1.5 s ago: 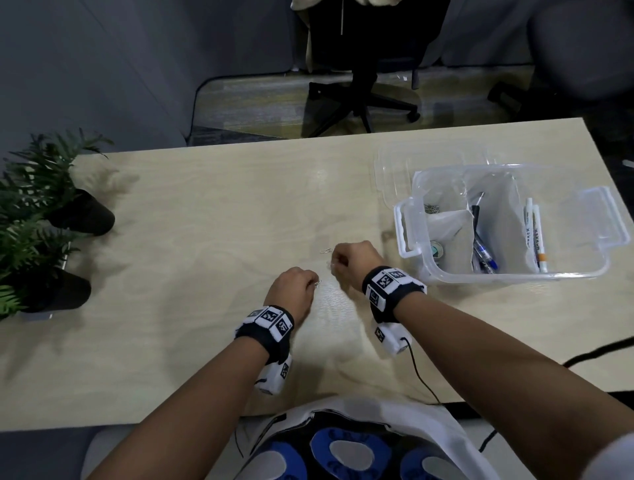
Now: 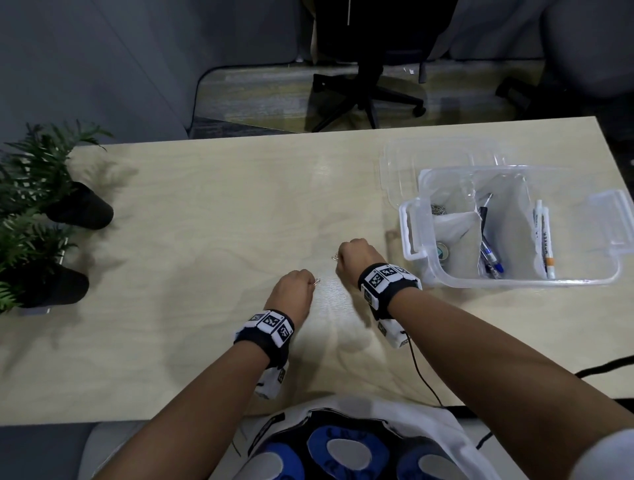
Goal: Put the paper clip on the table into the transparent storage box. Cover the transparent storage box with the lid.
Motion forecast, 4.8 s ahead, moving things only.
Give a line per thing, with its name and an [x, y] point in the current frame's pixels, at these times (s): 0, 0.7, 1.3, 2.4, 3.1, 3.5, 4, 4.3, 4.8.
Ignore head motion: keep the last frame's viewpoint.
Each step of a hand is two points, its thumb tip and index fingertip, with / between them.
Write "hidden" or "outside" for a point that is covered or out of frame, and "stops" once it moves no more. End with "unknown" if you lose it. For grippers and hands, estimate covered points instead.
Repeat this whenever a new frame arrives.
metal paper clip: [336, 257] [337, 262] [337, 262] [465, 181] hidden hidden hidden hidden hidden
metal paper clip: [317, 281] [313, 275] [305, 277] [454, 173] hidden hidden hidden hidden hidden
transparent storage box: [517, 229] [517, 229] [517, 229] [517, 229] [517, 229] [498, 235] [359, 225] [355, 225] [344, 230]
left hand: [309, 280]/[309, 281] [304, 279]/[305, 278] [294, 280]/[293, 282] [441, 174]/[437, 182] [439, 184]/[422, 165] [423, 200]/[405, 186] [284, 191]/[273, 177] [298, 186]/[275, 168] [507, 253]/[503, 220]
right hand: [347, 257]/[347, 260] [347, 259]/[347, 262] [348, 261]/[346, 264] [460, 188]/[471, 197] [531, 160]/[521, 165] [582, 204]/[604, 191] [448, 204]/[438, 184] [444, 193]/[440, 181] [485, 224]/[478, 198]

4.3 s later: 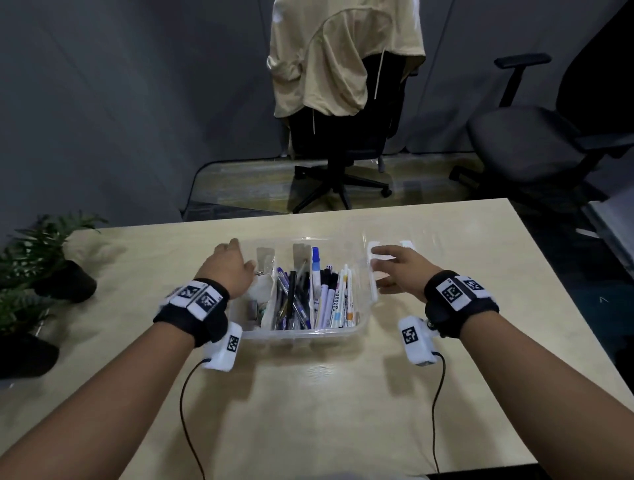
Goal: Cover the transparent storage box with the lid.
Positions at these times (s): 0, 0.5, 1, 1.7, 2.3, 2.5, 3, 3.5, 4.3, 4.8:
transparent storage box: [300, 290] [294, 295] [294, 295] [294, 295] [294, 295] [294, 295] [294, 295] [293, 296] [291, 296] [287, 294]
transparent lid with white handle: [393, 244] [390, 245] [421, 297] [479, 270] [303, 240] [295, 266] [301, 282] [300, 280] stops
left hand: [252, 259]/[236, 245] [428, 311]/[424, 283] [405, 335]/[404, 301] [449, 261]/[409, 231] [198, 240]/[221, 249] [217, 286]/[210, 272] [223, 293]/[212, 285] [221, 291]/[221, 293] [219, 300]/[208, 273] [257, 293]/[247, 265]
right hand: [371, 262]/[370, 252] [425, 288]/[418, 265] [469, 329]/[464, 327] [559, 279]/[549, 282] [396, 225]/[384, 240] [355, 260]/[369, 242] [361, 285]/[372, 261] [357, 284]/[366, 278] [362, 280]/[363, 273] [337, 278]/[346, 246]

